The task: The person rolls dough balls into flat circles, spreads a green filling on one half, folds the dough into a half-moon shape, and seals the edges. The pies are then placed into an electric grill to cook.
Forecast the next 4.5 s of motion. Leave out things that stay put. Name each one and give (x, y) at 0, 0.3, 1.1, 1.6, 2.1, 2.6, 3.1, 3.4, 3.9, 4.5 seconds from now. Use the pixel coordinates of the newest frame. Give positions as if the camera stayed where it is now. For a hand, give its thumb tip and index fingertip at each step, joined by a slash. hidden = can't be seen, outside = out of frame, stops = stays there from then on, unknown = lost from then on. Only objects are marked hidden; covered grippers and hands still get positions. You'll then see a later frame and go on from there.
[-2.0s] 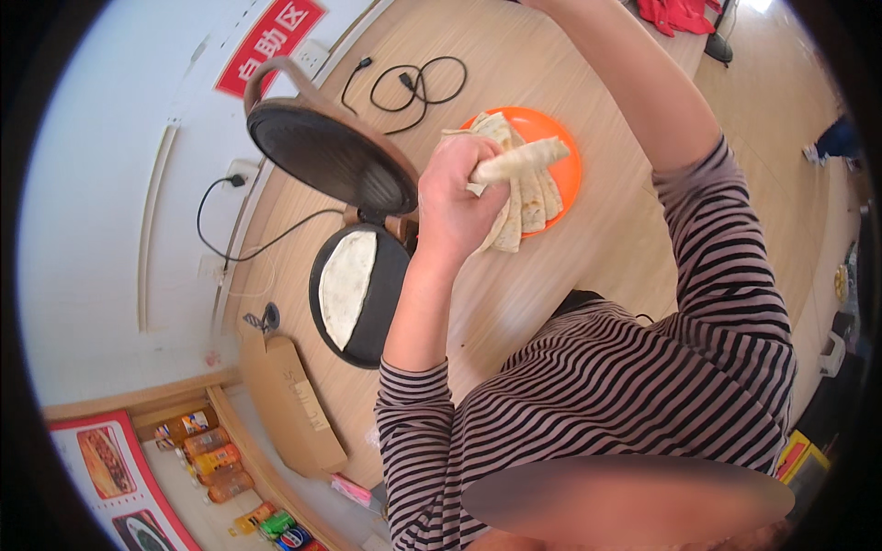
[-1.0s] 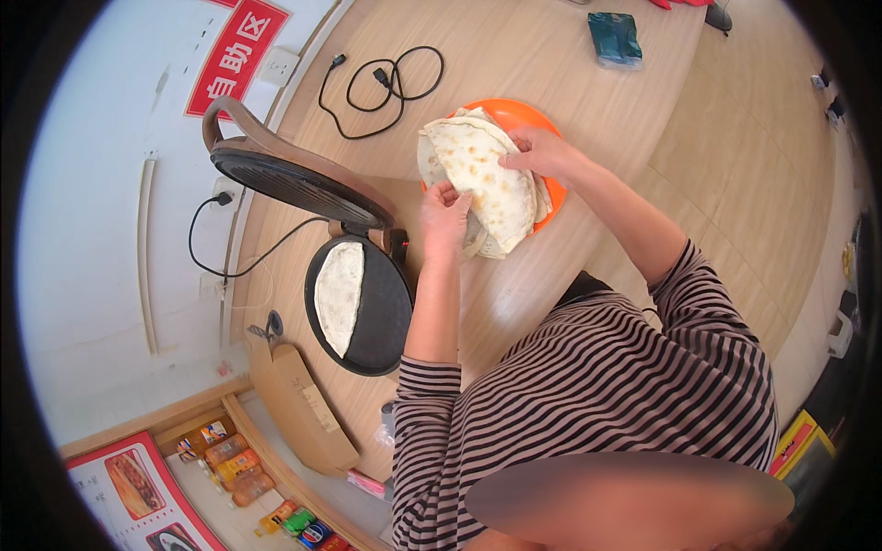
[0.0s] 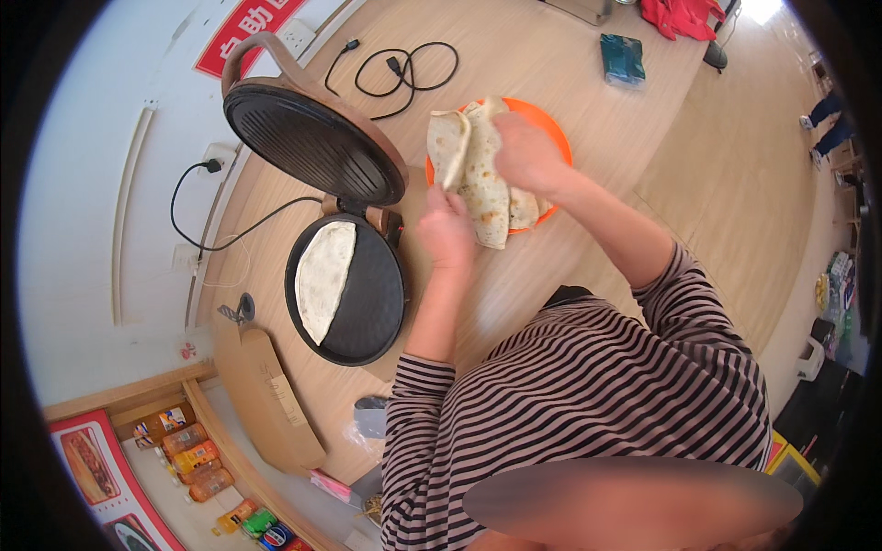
cooked half-moon pie: (448, 149) (446, 140) (482, 167) stops
partly cooked half-moon pie: (324, 278) (324, 278) (324, 278) (339, 262) (341, 260) (354, 266) (378, 302) (379, 309) (371, 310) (366, 315)
left hand: (456, 198)/(445, 189) (450, 187)/(440, 174) (471, 267)/(441, 238) (301, 287)/(297, 275) (335, 266)/(336, 254) (313, 275)/(310, 269) (374, 350)/(353, 332) (369, 337)/(343, 317) (356, 341)/(345, 327) (323, 357)/(316, 350)
right hand: (496, 155)/(490, 127) (512, 157)/(515, 136) (512, 183)/(505, 168) (411, 291)/(404, 279) (409, 292)/(404, 278) (411, 296)/(406, 282) (418, 295)/(414, 283) (401, 293)/(393, 281) (376, 270)/(380, 269) (359, 263)/(351, 255)

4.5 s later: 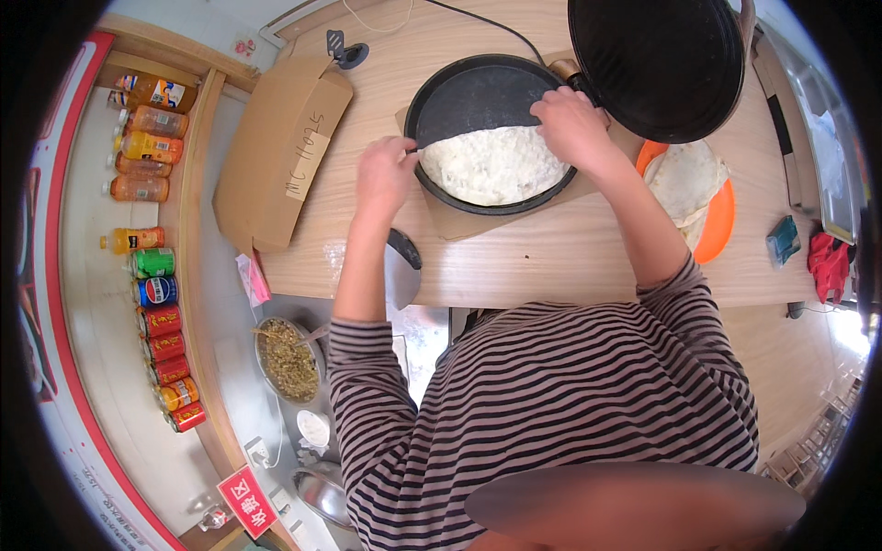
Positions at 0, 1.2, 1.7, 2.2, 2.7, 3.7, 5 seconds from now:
partly cooked half-moon pie: (491, 164) (505, 138) (492, 160) stops
raw white half-moon pie: (385, 363) (385, 363) (385, 363) (385, 363) (385, 363) (392, 359) (473, 104)
left hand: (412, 156)/(411, 145) (506, 90)/(488, 97) (454, 144)/(464, 137) (369, 202)/(363, 189) (386, 416)/(387, 421) (363, 389)/(371, 360) (372, 90)/(419, 80)
right hand: (541, 127)/(537, 116) (578, 127)/(572, 119) (539, 155)/(531, 154) (536, 170)/(528, 164) (447, 343)/(445, 341) (391, 363)/(385, 359) (522, 86)/(517, 79)

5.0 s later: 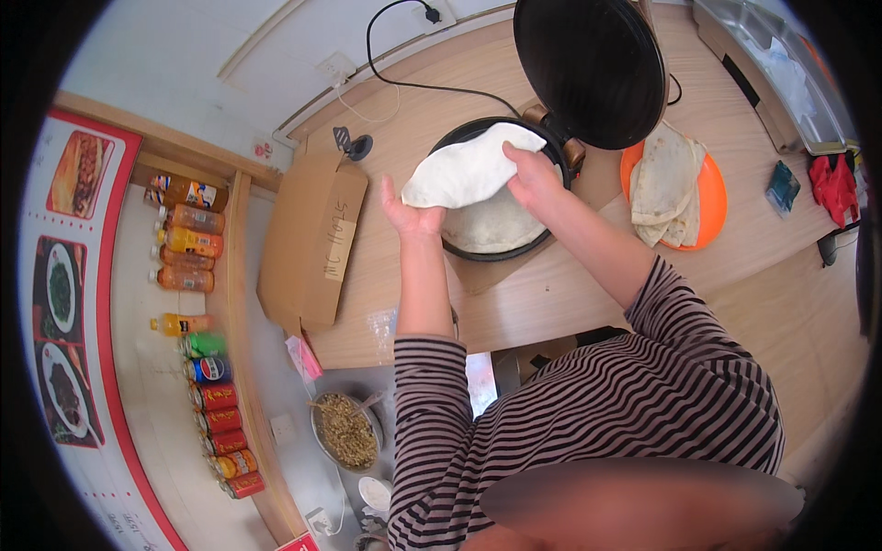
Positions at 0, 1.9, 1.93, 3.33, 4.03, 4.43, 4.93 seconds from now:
raw white half-moon pie: (469, 168) (484, 158) (484, 158) (483, 150) hidden hidden hidden
mauve electric grill lid: (591, 69) (596, 78) (596, 78) (592, 80) (495, 165) (499, 177) (499, 177)
left hand: (382, 175)/(419, 158) (393, 186)/(388, 175) (402, 194)/(396, 183) (541, 179)/(518, 145) (399, 309)/(394, 306) (408, 332)/(398, 326) (537, 316)/(499, 270)
right hand: (503, 141)/(498, 137) outside/(651, 13) outside/(647, 14) outside/(626, 7) (428, 242)/(425, 238) (430, 275)/(427, 268) (498, 272)/(474, 281)

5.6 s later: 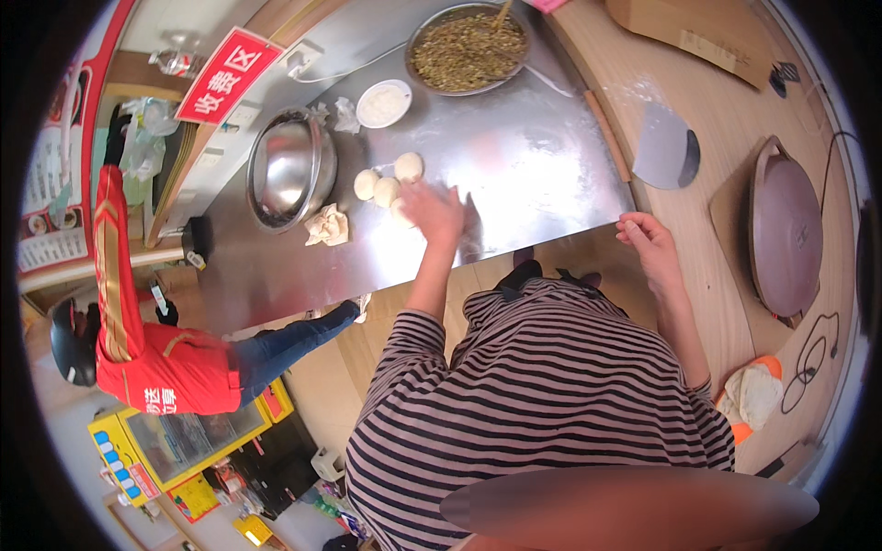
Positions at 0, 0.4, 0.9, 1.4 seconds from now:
dough ball: (401, 212) (431, 201) hidden hidden
left hand: (454, 189)/(414, 177) (447, 206)/(425, 205) (458, 150)/(443, 123) (541, 166)/(537, 142)
right hand: (625, 223)/(619, 217) (565, 215)/(562, 212) (555, 214)/(554, 212) (698, 322)/(697, 316)

